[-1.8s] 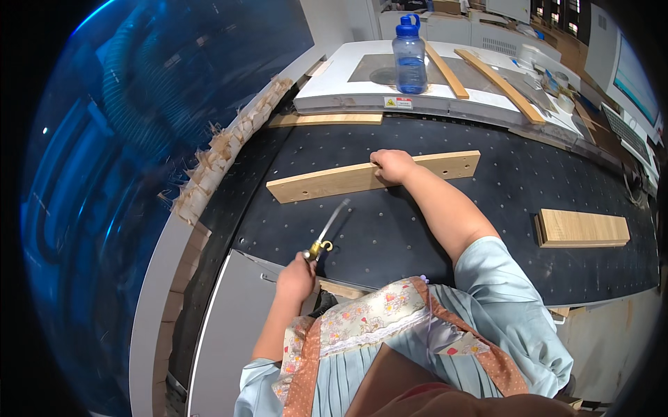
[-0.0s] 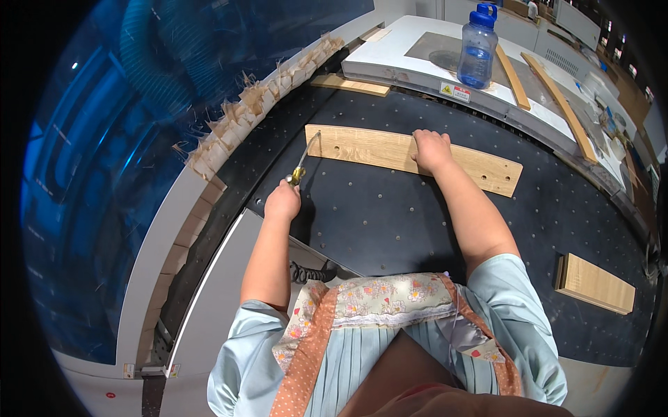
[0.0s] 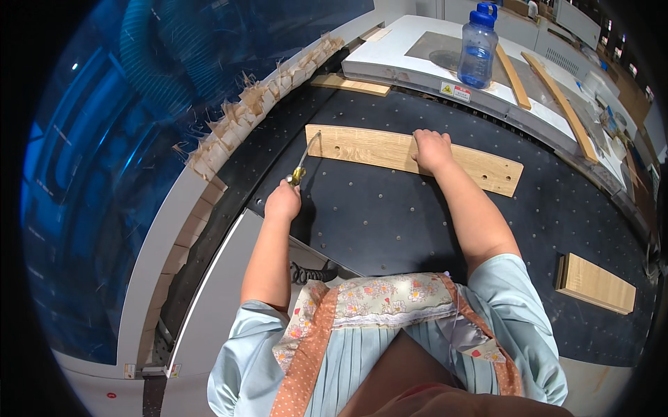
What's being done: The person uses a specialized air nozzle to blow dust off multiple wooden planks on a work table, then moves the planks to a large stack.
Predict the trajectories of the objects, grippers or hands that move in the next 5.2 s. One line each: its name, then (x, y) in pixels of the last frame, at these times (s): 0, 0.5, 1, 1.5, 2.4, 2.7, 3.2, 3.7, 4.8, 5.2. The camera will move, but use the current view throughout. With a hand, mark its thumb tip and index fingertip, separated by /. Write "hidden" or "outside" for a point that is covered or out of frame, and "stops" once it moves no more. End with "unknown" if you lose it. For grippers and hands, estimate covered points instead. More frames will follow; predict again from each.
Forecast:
brass air nozzle gun: (299, 173) (299, 191) (316, 200) (335, 195) (342, 186) (340, 184) (341, 175) (346, 194) (344, 188) (295, 201)
drilled wooden plank: (413, 154) (414, 153) (412, 151) (456, 58) (476, 124) (477, 126) (479, 125) (480, 124) (489, 126) (492, 100)
left hand: (296, 185)/(285, 187) (297, 202)/(286, 204) (314, 210)/(303, 211) (331, 208)/(322, 204) (336, 197)/(323, 196) (335, 195)/(323, 192) (335, 186)/(323, 184) (339, 205)/(326, 202) (336, 198)/(324, 195) (290, 211)/(280, 208)
right hand: (416, 155)/(417, 142) (415, 155)/(417, 141) (416, 148)/(415, 138) (435, 78)/(446, 66) (466, 128)/(475, 121) (466, 129)/(475, 121) (465, 128)/(473, 120) (466, 125)/(471, 120) (476, 130)/(482, 125) (486, 107)/(492, 99)

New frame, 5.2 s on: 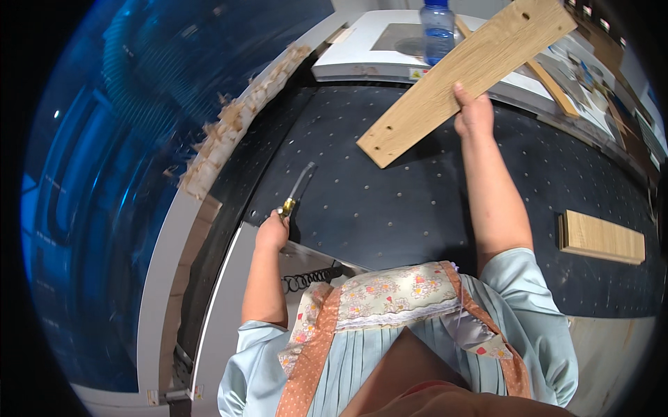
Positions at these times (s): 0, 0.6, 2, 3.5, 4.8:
brass air nozzle gun: (288, 206) (241, 201) (239, 220) stops
drilled wooden plank: (459, 75) (428, 42) (398, 54) (610, 319) outside
left hand: (285, 217)/(276, 216) (249, 206)/(244, 204) (301, 220)/(288, 203) (545, 343)/(537, 356) (512, 331)/(534, 331)
right hand: (454, 82)/(459, 74) (429, 38)/(436, 29) (407, 123)/(414, 115) (511, 360)/(544, 362) outside

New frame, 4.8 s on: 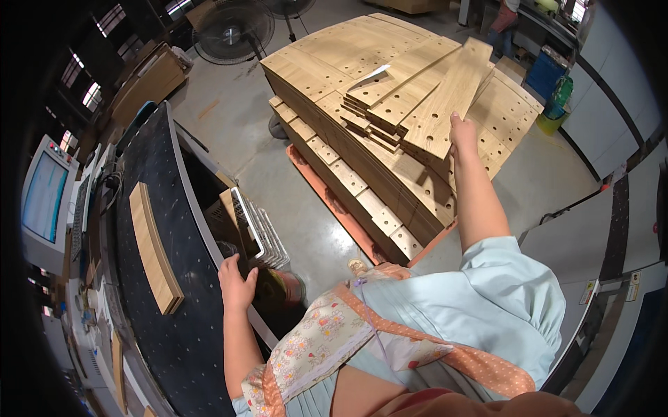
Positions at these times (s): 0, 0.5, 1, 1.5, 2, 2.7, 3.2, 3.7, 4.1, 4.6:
drilled wooden plank: (451, 99) (426, 83) (420, 85) hidden hidden hidden hidden hidden hidden hidden
left hand: (253, 272)/(236, 256) (256, 280)/(238, 265) (261, 277)/(243, 262) (251, 299)/(232, 290) (303, 388)/(288, 401) outside outside outside outside outside
right hand: (449, 112)/(448, 123) (416, 95)/(417, 107) (406, 106)/(421, 103) (242, 206)/(230, 201) (209, 282)/(193, 272) (203, 276)/(191, 268) (206, 279)/(193, 273) (209, 287)/(195, 283) (207, 285)/(194, 281) (200, 283)/(183, 278)

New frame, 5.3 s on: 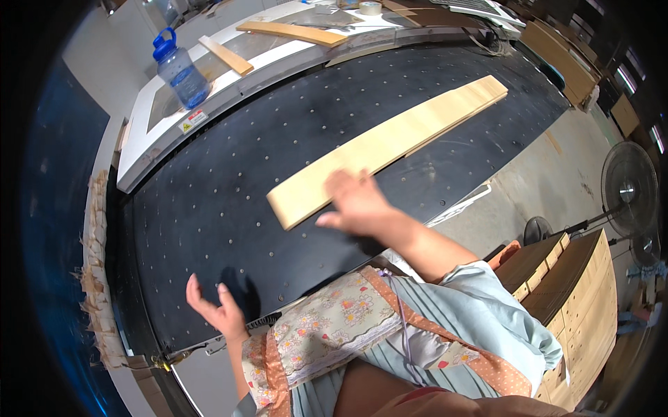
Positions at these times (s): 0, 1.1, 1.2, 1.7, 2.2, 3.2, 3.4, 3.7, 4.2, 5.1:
plain wooden plank: (386, 143) (251, 216) (246, 207) (242, 206) (234, 220) (242, 245) stops
left hand: (215, 286)/(192, 277) (238, 224)/(230, 226) (231, 209)/(219, 212) (237, 214)/(217, 206) (241, 218)/(225, 211) (263, 263)/(237, 234) (262, 263)/(237, 235) (259, 266)/(235, 235) (256, 268)/(233, 235) (254, 269)/(231, 236)
right hand: (321, 219)/(328, 185) (341, 249)/(338, 228) (342, 248)/(339, 228) (344, 244)/(341, 230) (299, 216)/(292, 200) (268, 265)/(240, 232) (268, 264)/(239, 234) (265, 266)/(238, 235) stops

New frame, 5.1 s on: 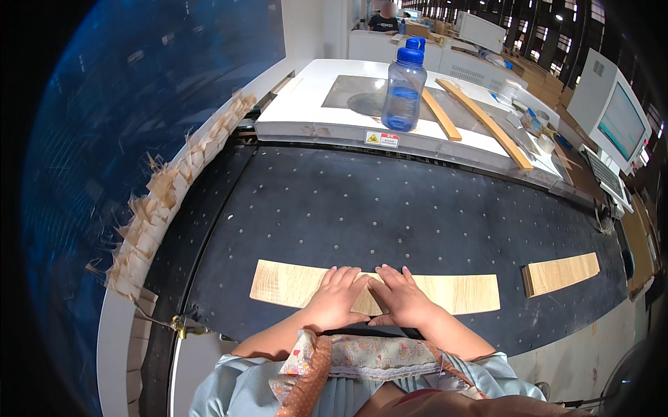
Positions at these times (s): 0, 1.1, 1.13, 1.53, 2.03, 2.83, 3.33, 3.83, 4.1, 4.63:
plain wooden plank: (373, 293) (398, 294) (399, 294) (402, 294) (379, 289) stops
left hand: (363, 317)/(365, 276) (350, 317)/(355, 276) (349, 316)/(354, 275) (348, 316)/(352, 275) (355, 314)/(357, 269) stops
right hand: (372, 323)/(371, 280) (361, 323)/(358, 278) (360, 323)/(357, 278) (360, 322)/(358, 281) (363, 316)/(364, 273) (373, 315)/(371, 270) (382, 317)/(381, 272) stops

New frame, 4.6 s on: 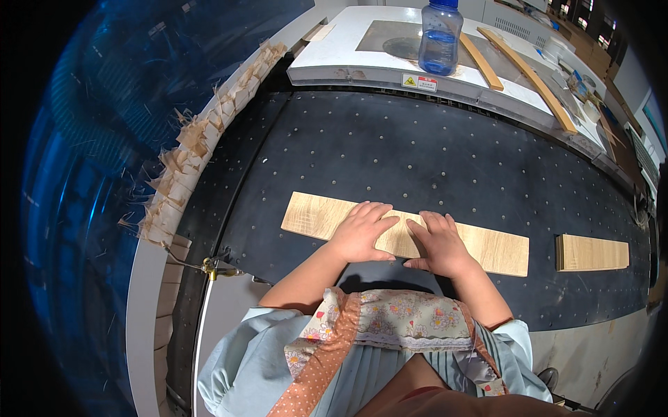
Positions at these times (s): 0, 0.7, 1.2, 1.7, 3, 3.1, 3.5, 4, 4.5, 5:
plain wooden plank: (405, 234) (404, 233) (468, 201) (525, 246) (424, 136) (426, 137) (419, 129) (419, 129) (370, 102) (360, 99)
drilled wooden plank: hidden (275, 94) (275, 94) (436, 110) (419, 243) stops
right hand: (408, 265)/(410, 221) (407, 265)/(409, 221) (469, 248)/(492, 209) (510, 292)/(544, 265) (508, 287)/(525, 274) (508, 291)/(526, 281) (512, 293)/(530, 284) (512, 293)/(528, 284) (516, 295)/(529, 287) (514, 298)/(528, 289)

